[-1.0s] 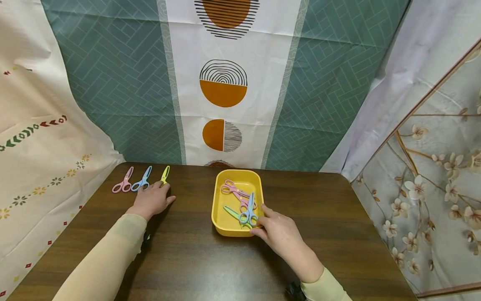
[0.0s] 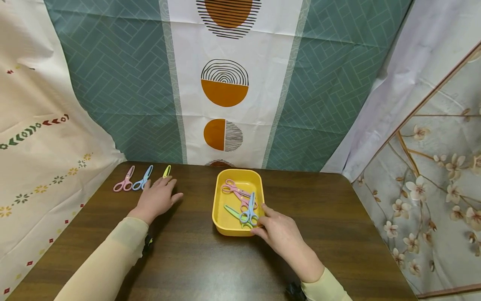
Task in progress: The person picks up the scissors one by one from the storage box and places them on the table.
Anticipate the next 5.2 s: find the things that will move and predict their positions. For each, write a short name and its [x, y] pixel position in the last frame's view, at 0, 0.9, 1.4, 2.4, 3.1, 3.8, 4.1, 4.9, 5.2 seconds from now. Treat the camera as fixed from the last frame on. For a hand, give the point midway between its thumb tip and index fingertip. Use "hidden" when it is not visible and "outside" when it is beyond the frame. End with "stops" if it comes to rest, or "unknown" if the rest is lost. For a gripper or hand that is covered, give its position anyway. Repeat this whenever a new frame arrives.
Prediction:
light blue plastic scissors: [250, 210] [250, 210] [250, 210] [250, 210] [250, 210] [251, 209] [251, 208] [245, 201] [245, 201]
left hand: [176, 188] [196, 194] [208, 198] [238, 215] [248, 219] [249, 222] [249, 222] [241, 216] [240, 213]

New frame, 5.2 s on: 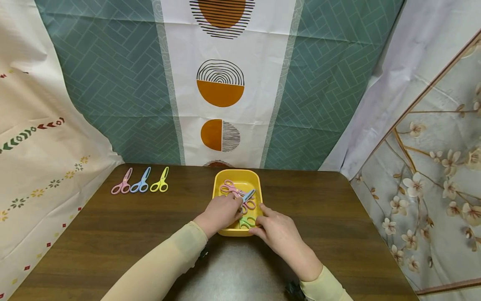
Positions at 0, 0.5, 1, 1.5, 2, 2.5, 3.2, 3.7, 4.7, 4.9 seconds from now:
light blue plastic scissors: [243, 201] [243, 200] [243, 201] [241, 202] [239, 200] [231, 197] [221, 197] [214, 198] [199, 201] [196, 203]
left hand: [238, 213] [238, 211] [238, 210] [237, 209] [234, 208] [225, 206] [216, 208] [209, 208] [194, 212] [193, 213]

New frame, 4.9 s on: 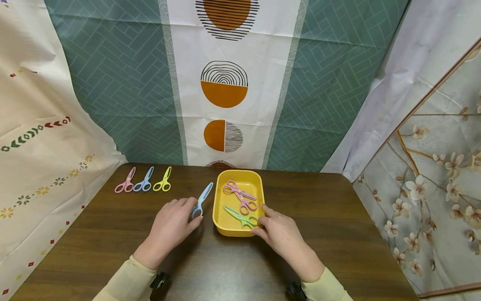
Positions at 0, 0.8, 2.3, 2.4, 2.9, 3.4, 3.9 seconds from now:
light blue plastic scissors: [199, 202] [195, 209] [190, 213] stops
left hand: [196, 213] [190, 220] [187, 223] [187, 223] [190, 228] [190, 236] [190, 236]

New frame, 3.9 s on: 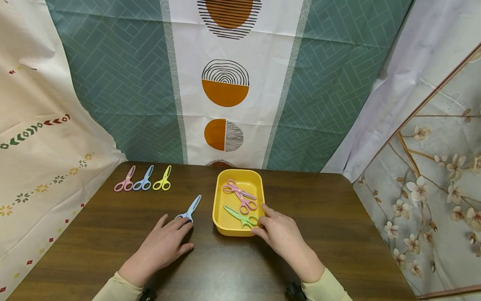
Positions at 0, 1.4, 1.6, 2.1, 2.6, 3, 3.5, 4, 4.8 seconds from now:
light blue plastic scissors: [189, 212] [188, 202] [188, 199] [188, 191] [187, 186] [187, 182] [186, 180] stops
left hand: [190, 236] [193, 223] [193, 220] [194, 210] [194, 202] [193, 197] [193, 195] [191, 195] [190, 192]

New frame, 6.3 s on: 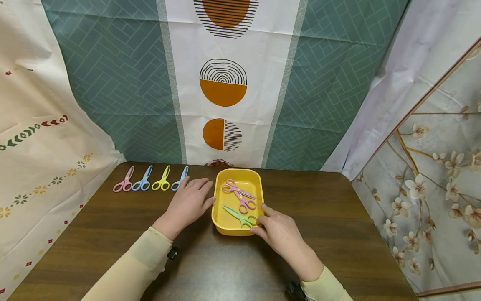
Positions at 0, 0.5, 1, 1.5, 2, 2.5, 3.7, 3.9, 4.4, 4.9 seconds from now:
left hand: [210, 191] [221, 200] [232, 209] [240, 214] [242, 217] [238, 220] [238, 220] [238, 221] [237, 220] [240, 216]

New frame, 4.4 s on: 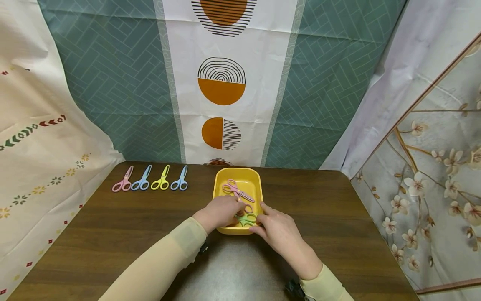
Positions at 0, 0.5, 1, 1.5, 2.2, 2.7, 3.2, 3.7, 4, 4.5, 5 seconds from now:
pink plastic scissors: [239, 201] [239, 204] [238, 204] [237, 200] [233, 197] [225, 197] [214, 196] [199, 198] [194, 201] [195, 207] [194, 211]
left hand: [236, 219] [239, 215] [235, 214] [233, 208] [228, 209] [216, 211] [205, 211] [191, 213] [186, 215] [186, 221] [186, 224]

